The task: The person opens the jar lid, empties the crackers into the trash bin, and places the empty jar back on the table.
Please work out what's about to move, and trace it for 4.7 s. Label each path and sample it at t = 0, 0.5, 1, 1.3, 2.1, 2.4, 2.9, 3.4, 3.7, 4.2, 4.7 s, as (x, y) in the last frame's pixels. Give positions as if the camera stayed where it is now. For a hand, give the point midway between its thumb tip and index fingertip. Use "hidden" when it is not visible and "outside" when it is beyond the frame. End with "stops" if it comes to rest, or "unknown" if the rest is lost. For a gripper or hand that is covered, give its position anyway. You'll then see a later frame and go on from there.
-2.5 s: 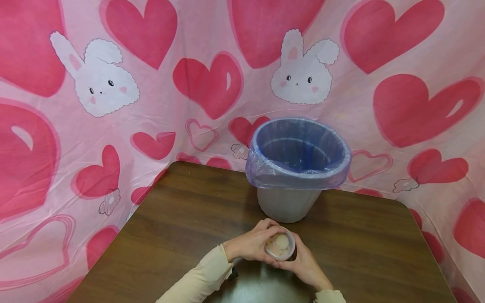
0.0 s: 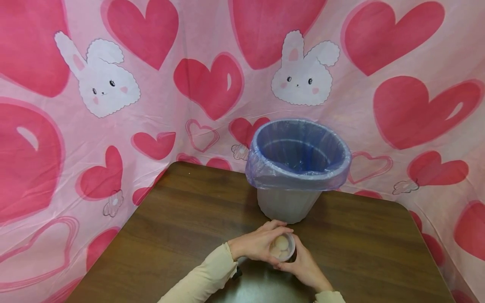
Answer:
left hand: (288, 252) (288, 253) (287, 252) (286, 252) (284, 252) (284, 252) (282, 251) (280, 250) (279, 249) stops

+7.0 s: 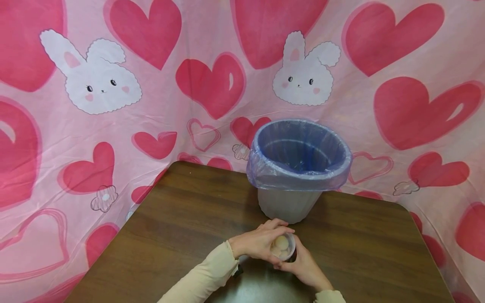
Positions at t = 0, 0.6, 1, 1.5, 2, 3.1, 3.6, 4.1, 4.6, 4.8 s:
left hand: (289, 251) (289, 253) (287, 252) (284, 252) (283, 251) (278, 248) (277, 248) (277, 246) (285, 249) (288, 249)

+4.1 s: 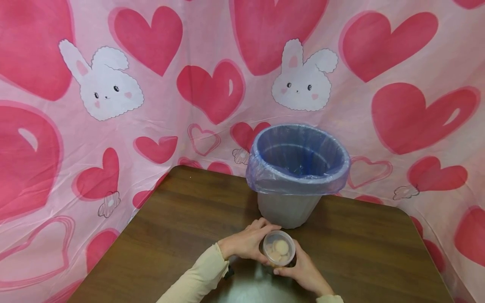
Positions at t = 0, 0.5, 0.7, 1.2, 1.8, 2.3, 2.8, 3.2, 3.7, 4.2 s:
left hand: (277, 250) (285, 253) (287, 253) (289, 255) (292, 256) (291, 258) (289, 259) (288, 258) (286, 257) (284, 256)

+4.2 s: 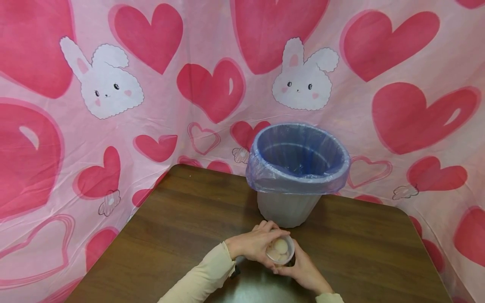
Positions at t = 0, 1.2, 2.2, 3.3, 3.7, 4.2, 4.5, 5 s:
left hand: (284, 255) (274, 248) (287, 253) (288, 254) (289, 254) (289, 255) (288, 255) (286, 252)

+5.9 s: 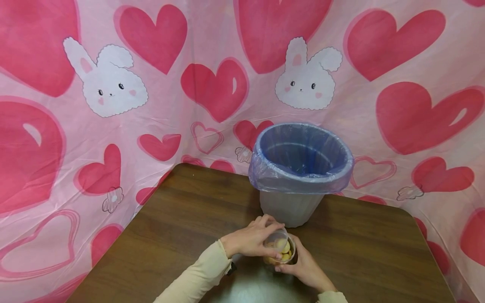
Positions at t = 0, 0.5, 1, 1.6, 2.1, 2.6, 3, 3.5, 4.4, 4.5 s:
clear round plastic jar lid: (274, 239) (269, 235) (263, 232) (254, 227) (247, 223) (239, 221) (235, 220) (228, 218) (216, 218) (214, 217)
left hand: (284, 243) (280, 237) (273, 234) (263, 230) (256, 226) (248, 224) (244, 224) (236, 222) (224, 221) (222, 221)

